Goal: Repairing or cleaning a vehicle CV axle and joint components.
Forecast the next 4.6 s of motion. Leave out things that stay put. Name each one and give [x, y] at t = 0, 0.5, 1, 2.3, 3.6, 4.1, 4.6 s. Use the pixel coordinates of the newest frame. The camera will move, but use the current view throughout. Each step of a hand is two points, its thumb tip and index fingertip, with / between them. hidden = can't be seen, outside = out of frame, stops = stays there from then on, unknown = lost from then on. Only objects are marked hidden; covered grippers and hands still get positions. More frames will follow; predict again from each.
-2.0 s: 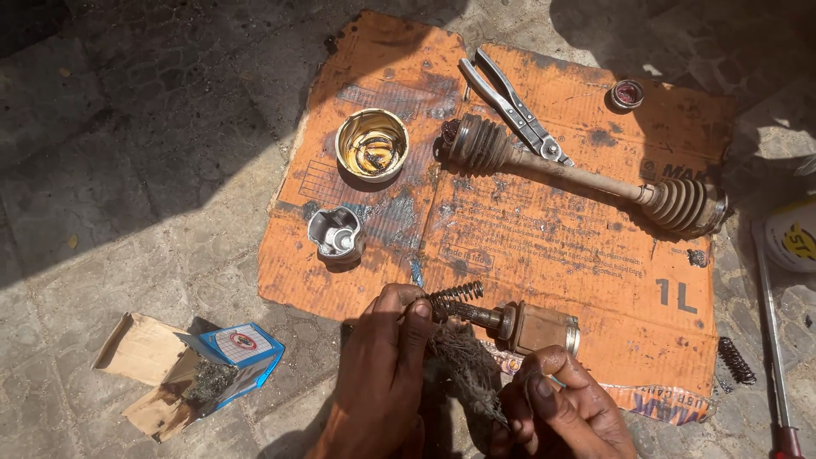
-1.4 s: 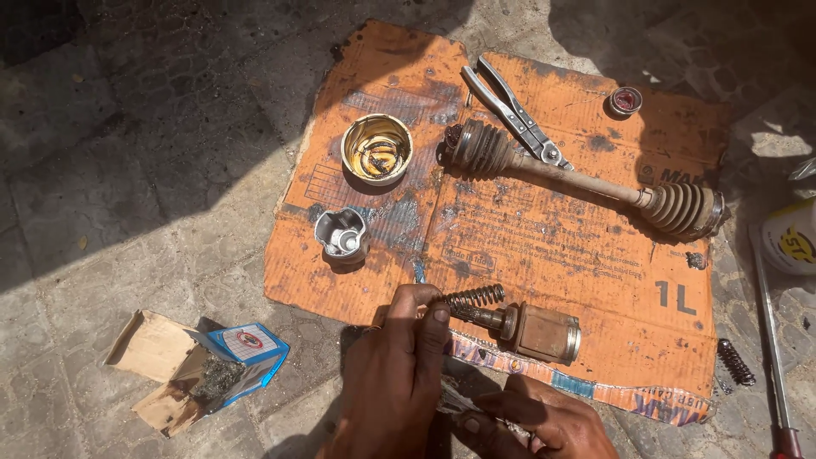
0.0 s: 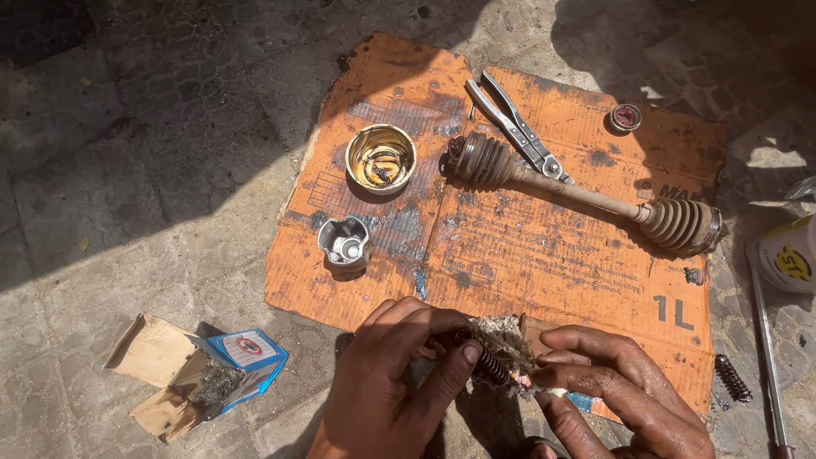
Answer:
greasy black coil spring: [487, 363] [490, 380] [548, 339] [471, 328] [518, 400] [520, 388] [525, 402]
dirty cotton rag: [506, 344] [479, 422] [494, 380] [504, 394] [555, 395] [557, 412] [587, 431]
left hand: [473, 351]/[466, 328] [467, 341]/[474, 334] [492, 409]/[489, 359] [459, 350]/[455, 334] [522, 421]/[514, 377] [526, 406]/[513, 373] [546, 435]/[547, 393]
right hand: [553, 398]/[544, 379] [529, 429]/[523, 370] [554, 385]/[566, 358] [555, 420]/[549, 400] [596, 400]/[589, 393] [598, 418]/[592, 405] [581, 417]/[560, 384]

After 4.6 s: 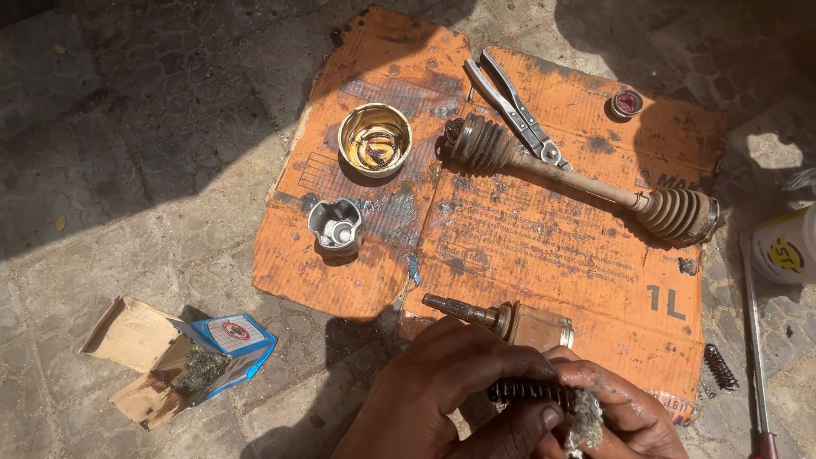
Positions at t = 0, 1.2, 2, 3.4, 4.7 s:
greasy black coil spring: [529, 391] [530, 379] [493, 359] [555, 315] [490, 354]
dirty cotton rag: [584, 418] [539, 414] [507, 398] [518, 430] [545, 368]
left hand: [551, 425]/[552, 382] [528, 398]/[523, 359] [493, 375]/[492, 341] [487, 445]/[489, 416] [463, 370]/[465, 379]
right hand: [579, 405]/[557, 371] [556, 409]/[543, 384] [517, 388]/[513, 358] [591, 348]/[567, 355] [490, 393]/[492, 366]

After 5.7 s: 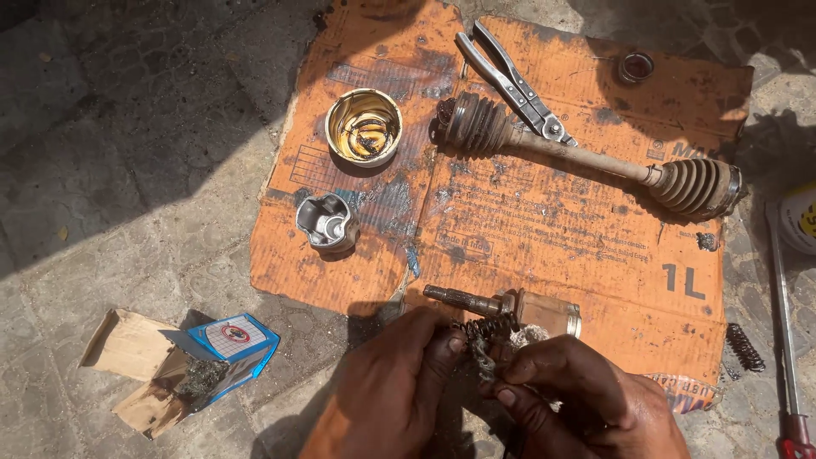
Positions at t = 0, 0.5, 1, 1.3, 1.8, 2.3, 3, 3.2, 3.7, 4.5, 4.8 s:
greasy black coil spring: [487, 329] [508, 389] [532, 381] [525, 386] [512, 386] [513, 372] [505, 387] [493, 383] [479, 361] [461, 384] [484, 365]
dirty cotton rag: [507, 351] [524, 369] [529, 416] [551, 416] [529, 365] [524, 404] [513, 408] [506, 353] [534, 354] [492, 368] [510, 372]
left hand: [452, 352]/[456, 328] [476, 399]/[471, 374] [477, 377]/[507, 395] [480, 391]/[492, 396] [498, 399]/[502, 357] [474, 375]/[480, 371] [465, 390]/[476, 385] [464, 397]/[473, 389] [473, 388]/[468, 348] [454, 404]/[457, 377] [457, 372]/[460, 361]
right hand: [516, 399]/[521, 383] [561, 370]/[566, 353] [553, 377]/[550, 345] [572, 358]/[557, 345] [567, 366]/[553, 351] [535, 366]/[537, 351] [524, 364]/[517, 343] [526, 346]/[518, 331] [531, 363]/[524, 342] [521, 379]/[515, 350] [507, 397]/[515, 373]

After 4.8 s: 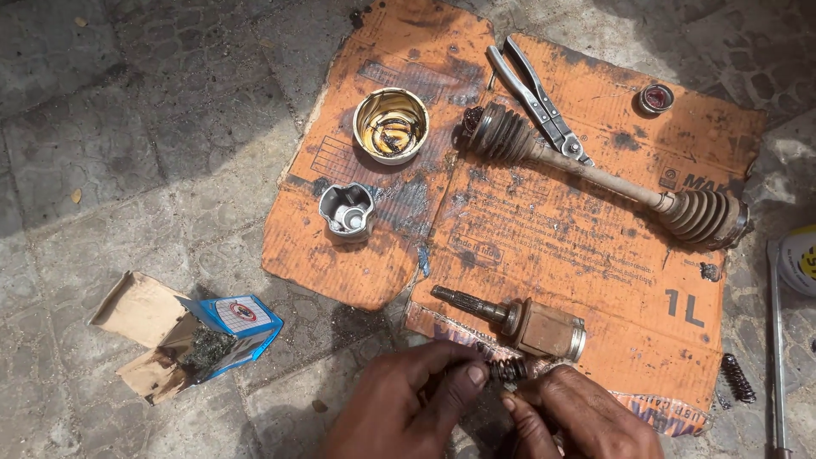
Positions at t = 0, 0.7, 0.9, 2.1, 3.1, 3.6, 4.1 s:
greasy black coil spring: [502, 371] [499, 391] [497, 388] [494, 387] [461, 347] [449, 369] [503, 439]
dirty cotton rag: [520, 382] [527, 371] [544, 377] [502, 368] [484, 358] [480, 361] [501, 366]
left hand: [477, 376]/[477, 366] [500, 417]/[499, 379] [471, 409]/[481, 360] [474, 399]/[490, 385] [447, 351]/[456, 344] [450, 380]/[467, 363] [452, 442]/[468, 429]
right hand: [515, 406]/[525, 384] [544, 371]/[534, 349] [549, 385]/[535, 367] [526, 377]/[510, 349] [505, 386]/[500, 366] [512, 399]/[502, 374] [515, 397]/[520, 391]

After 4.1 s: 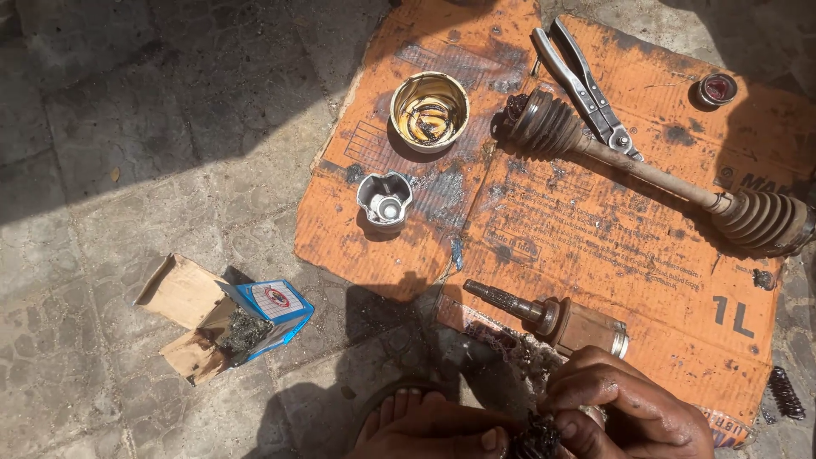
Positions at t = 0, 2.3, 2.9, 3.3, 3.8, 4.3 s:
greasy black coil spring: [533, 441] [308, 364] [223, 432] [261, 409] [322, 421] [346, 437]
dirty cotton rag: [533, 367] [342, 348] [249, 369] [254, 403] [297, 380] [324, 384]
left hand: [480, 441]/[494, 428] [270, 373]/[303, 348] [193, 440]/[228, 423] [226, 421]/[230, 411] [283, 429]/[312, 413] [305, 453]/[335, 423]
right hand: [547, 400]/[553, 394] [360, 363]/[351, 313] [281, 365]/[249, 353] [289, 390]/[277, 375] [325, 424]/[304, 407] [376, 422]/[347, 403]

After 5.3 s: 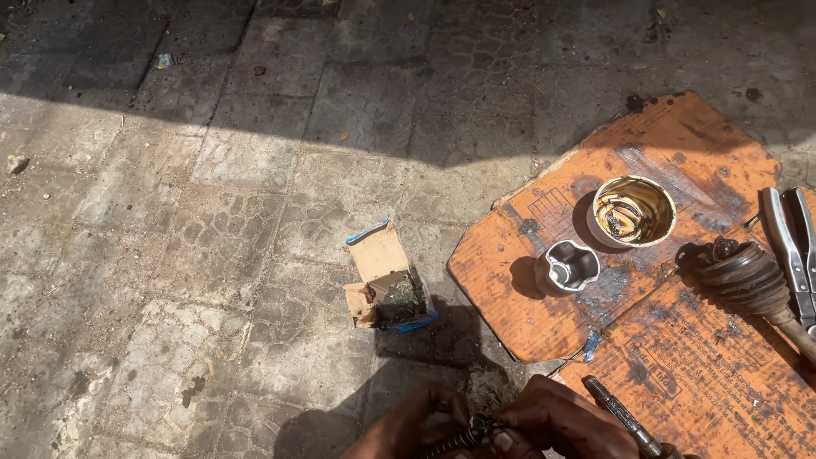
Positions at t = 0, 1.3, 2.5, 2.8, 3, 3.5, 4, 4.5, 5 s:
greasy black coil spring: [456, 441] [465, 441] [447, 372] [455, 378] [460, 381] [473, 390] [486, 400] [525, 403] [506, 356]
dirty cotton rag: [488, 391] [506, 371] [510, 360] [486, 392] [506, 404] [523, 395] [530, 394] [543, 382] [552, 397]
left hand: [458, 426]/[469, 419] [435, 414]/[450, 422] [423, 396]/[439, 350] [502, 408]/[512, 338] [487, 397]/[505, 344] [517, 437]/[520, 337] [464, 384]/[475, 326] [526, 450]/[525, 353] [520, 411]/[501, 314]
right hand: [508, 423]/[503, 416] [543, 372]/[542, 359] [531, 390]/[531, 373] [492, 414]/[495, 388] [540, 424]/[517, 387] [538, 444]/[534, 370] [532, 425]/[542, 413] [551, 381]/[559, 372] [583, 427]/[592, 427]

